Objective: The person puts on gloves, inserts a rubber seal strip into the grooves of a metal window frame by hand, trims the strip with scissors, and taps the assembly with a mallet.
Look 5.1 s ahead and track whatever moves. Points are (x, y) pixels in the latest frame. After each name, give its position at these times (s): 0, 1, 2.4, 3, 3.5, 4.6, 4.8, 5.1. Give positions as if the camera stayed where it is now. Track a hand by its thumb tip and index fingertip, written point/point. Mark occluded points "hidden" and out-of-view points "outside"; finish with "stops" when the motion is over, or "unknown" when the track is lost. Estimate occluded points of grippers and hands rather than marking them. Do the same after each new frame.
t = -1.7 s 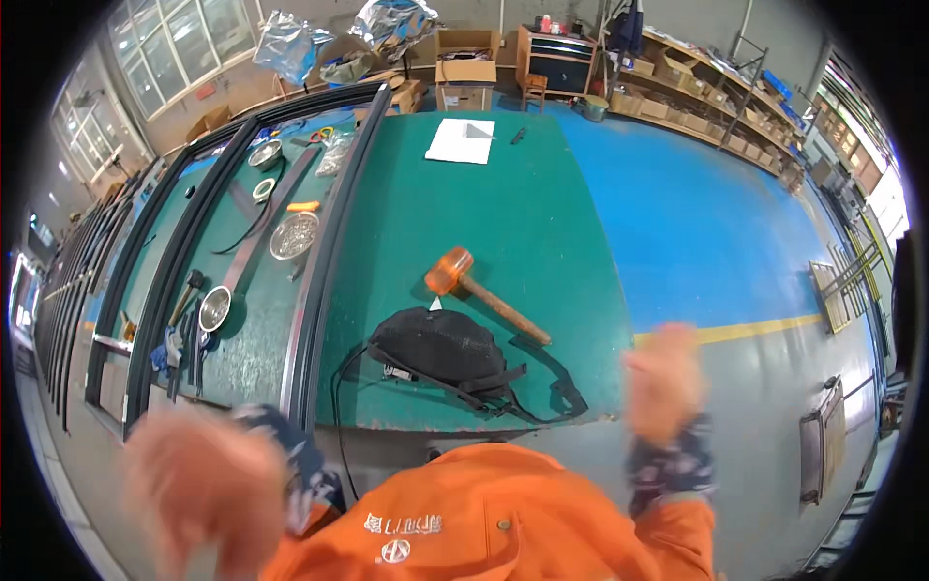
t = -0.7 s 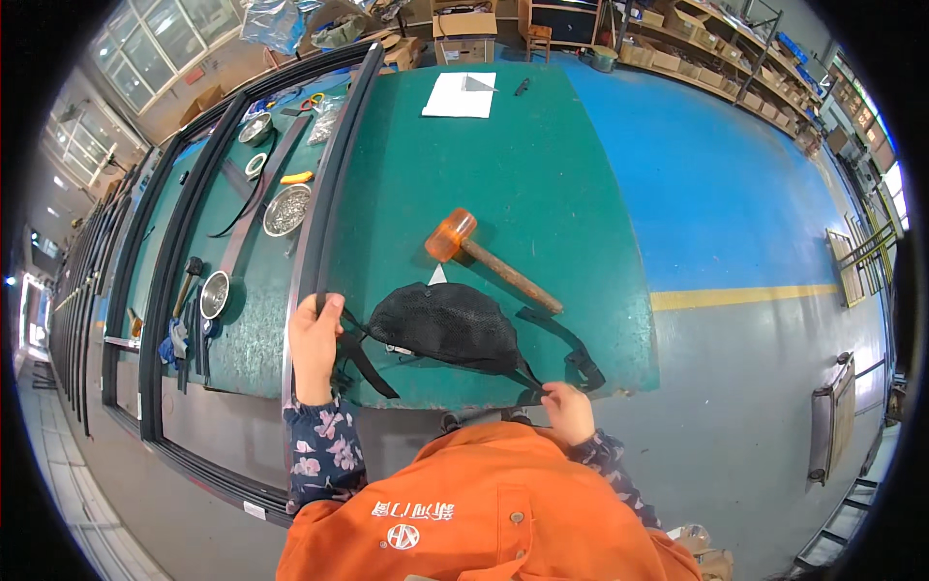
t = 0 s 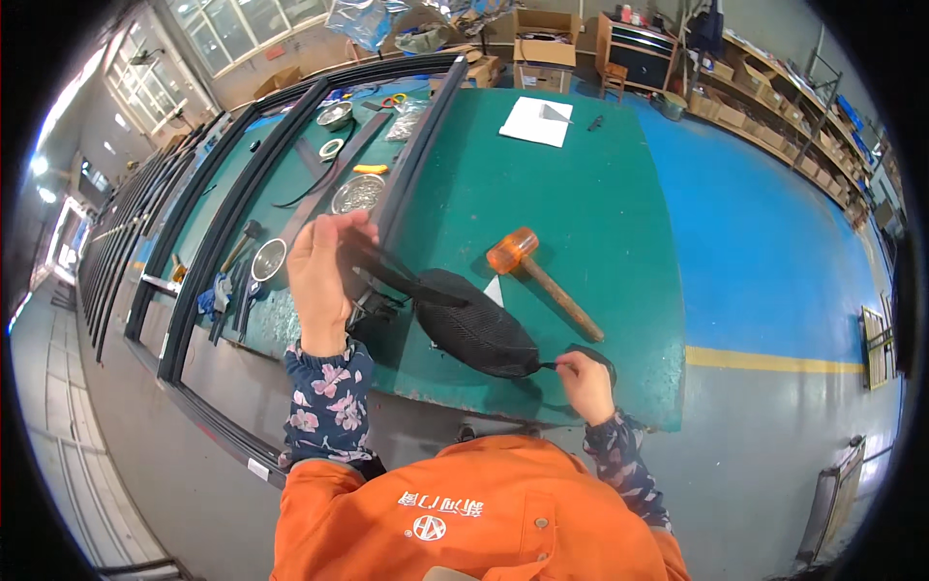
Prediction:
black waist bag: (473, 325) outside hidden hidden hidden hidden hidden hidden
left hand: (321, 226)/(345, 223) outside (423, 438)/(415, 456) (458, 419)/(476, 424) (478, 434)/(484, 414) (513, 442)/(526, 434) stops
right hand: (563, 380)/(563, 363) (615, 495)/(621, 492) (588, 473)/(579, 451) (570, 501)/(570, 493) (587, 475)/(586, 467) (546, 458)/(542, 460) (552, 442)/(547, 443) (561, 437)/(558, 435)

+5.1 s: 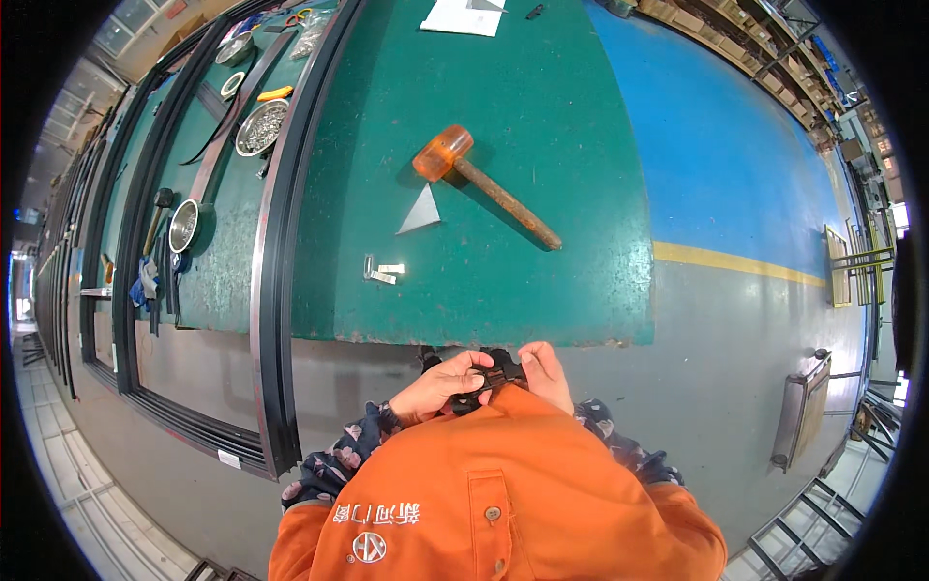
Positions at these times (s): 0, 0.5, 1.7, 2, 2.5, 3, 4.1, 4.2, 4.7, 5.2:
blue and white work glove: (136, 292) (136, 292) (136, 292) (136, 292) (136, 292) (136, 292) (204, 253) (186, 273) (135, 346) (145, 368)
left hand: (483, 380)/(492, 365) (490, 382)/(500, 358) (292, 444)/(257, 443) unknown
right hand: (527, 358)/(523, 356) (508, 367)/(502, 365) (541, 332)/(526, 318) (512, 358)/(491, 343) (445, 456)/(431, 449) (362, 493)/(351, 484) (227, 268)/(220, 250) (217, 272)/(210, 254) (198, 357)/(191, 342) (210, 374)/(216, 371)

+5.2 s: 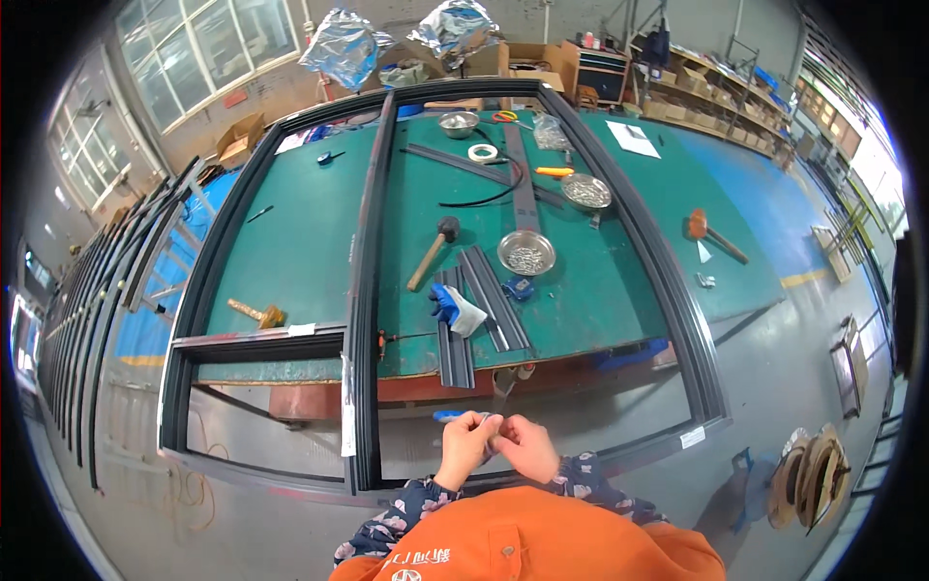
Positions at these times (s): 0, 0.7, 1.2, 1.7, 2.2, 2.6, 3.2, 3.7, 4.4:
blue and white work glove: (462, 420) (493, 437) (484, 400) (463, 419) hidden hidden hidden hidden hidden
blue and white work glove: (457, 309) (457, 309) (457, 309) (457, 309) (452, 314) (487, 301) (633, 439) (728, 522) hidden
left hand: (488, 425)/(488, 423) (498, 448)/(497, 452) (462, 398)/(480, 390) (441, 369)/(477, 357) (391, 423)/(406, 414) (466, 408)/(472, 401) (600, 477)/(596, 466) (672, 549)/(662, 542) (722, 518)/(711, 517)
right hand: (502, 438)/(506, 433) (506, 426)/(503, 424) (479, 437)/(482, 430) (441, 470)/(442, 464) (470, 334)/(465, 337) (510, 311)/(509, 313) (597, 485)/(601, 474) (680, 506)/(681, 498) (710, 504)/(705, 508)

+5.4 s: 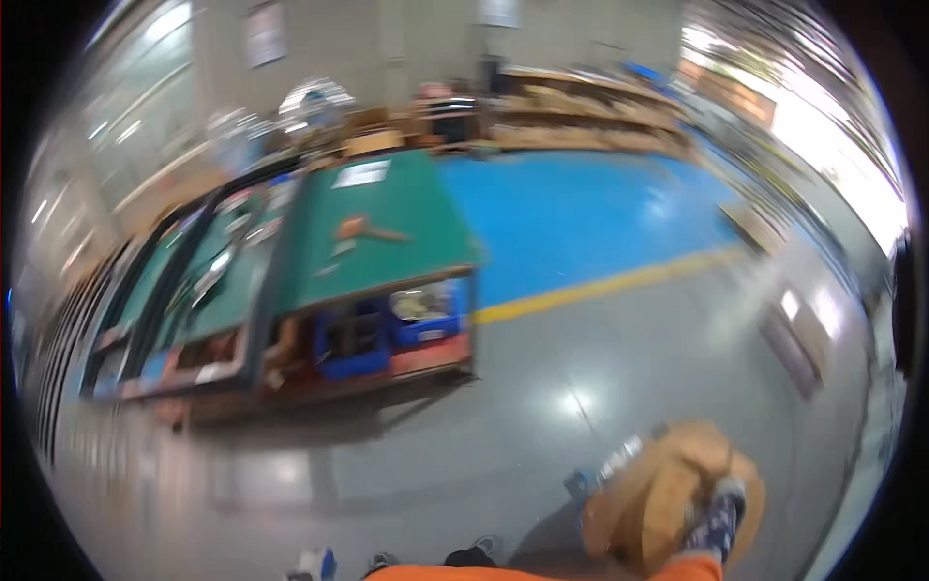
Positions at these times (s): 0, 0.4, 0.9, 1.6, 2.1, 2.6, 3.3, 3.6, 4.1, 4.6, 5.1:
stand with cardboard seal strip reels: (675, 497) (666, 517) (619, 509) (548, 503) (465, 497) (410, 501) (289, 494) (200, 461) stops
black rubber seal strip: hidden hidden hidden hidden hidden hidden hidden hidden hidden (222, 472) (155, 422)
left hand: (333, 554)/(329, 555) outside outside outside outside outside outside (144, 525)/(149, 528) (127, 508)/(129, 512) (146, 447)/(155, 446) (146, 421)/(155, 416)
right hand: outside (691, 541)/(704, 530) (682, 526)/(694, 518) (604, 459)/(616, 456) (510, 441)/(526, 441) (466, 456)/(482, 459) (331, 474)/(352, 469) (217, 489)/(224, 477) (272, 510)/(282, 516) (213, 473)/(212, 471) (150, 432)/(157, 428)

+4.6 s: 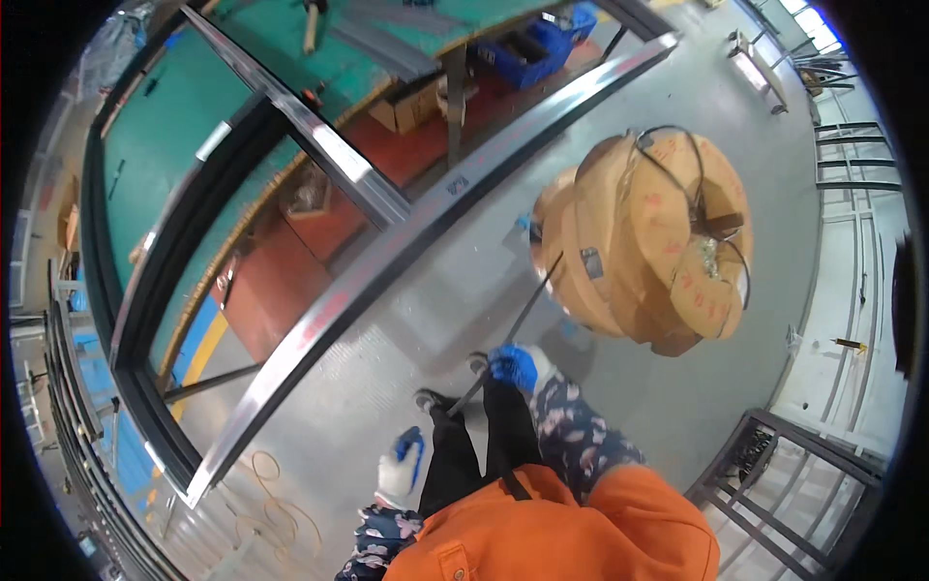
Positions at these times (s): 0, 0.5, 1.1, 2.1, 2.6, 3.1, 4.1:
black rubber seal strip: (515, 331) (493, 351) (273, 185) (375, 173) (385, 168) (400, 170) (333, 218)
left hand: (417, 444)/(414, 430) (457, 386)/(453, 361) (220, 228)/(223, 201) (342, 169)/(361, 161) (356, 172)/(379, 157) (382, 200)/(409, 191) (298, 339)/(284, 306)
right hand: (508, 346)/(498, 349) (530, 361)/(516, 349) (308, 217)/(310, 211) (356, 99)/(344, 77) (357, 92)/(345, 64) (354, 80)/(371, 65) (364, 100)/(378, 87)

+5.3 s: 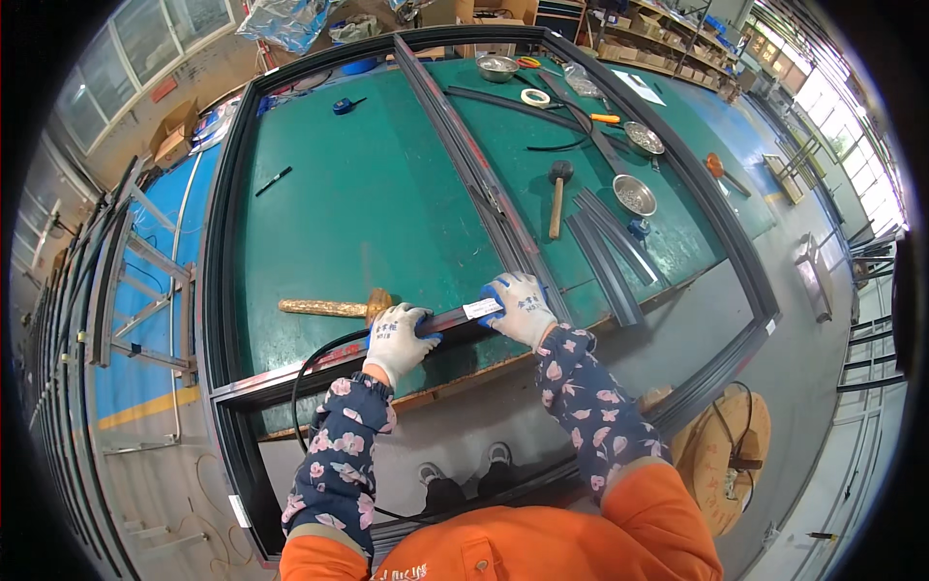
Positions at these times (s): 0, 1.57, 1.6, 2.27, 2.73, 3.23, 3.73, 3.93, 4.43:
black rubber seal strip: (322, 353) (223, 384) (226, 378) (224, 400) (215, 428) (209, 412) (194, 387) (165, 393) (166, 400)
left hand: (434, 340)/(428, 320) (201, 401)/(210, 403) (202, 393)/(210, 395) (295, 384)/(292, 363) (260, 406)/(237, 377) (249, 502)/(243, 497) (196, 446)/(204, 439) (145, 409)/(152, 400) (149, 403)/(151, 397)
right hand: (487, 316)/(488, 294) (383, 338)/(381, 318) (385, 337)/(384, 318) (318, 379)/(317, 362) (295, 389)/(293, 371) (274, 393)/(276, 374) (277, 385)/(282, 364) (274, 394)/(277, 372) (264, 406)/(265, 389)

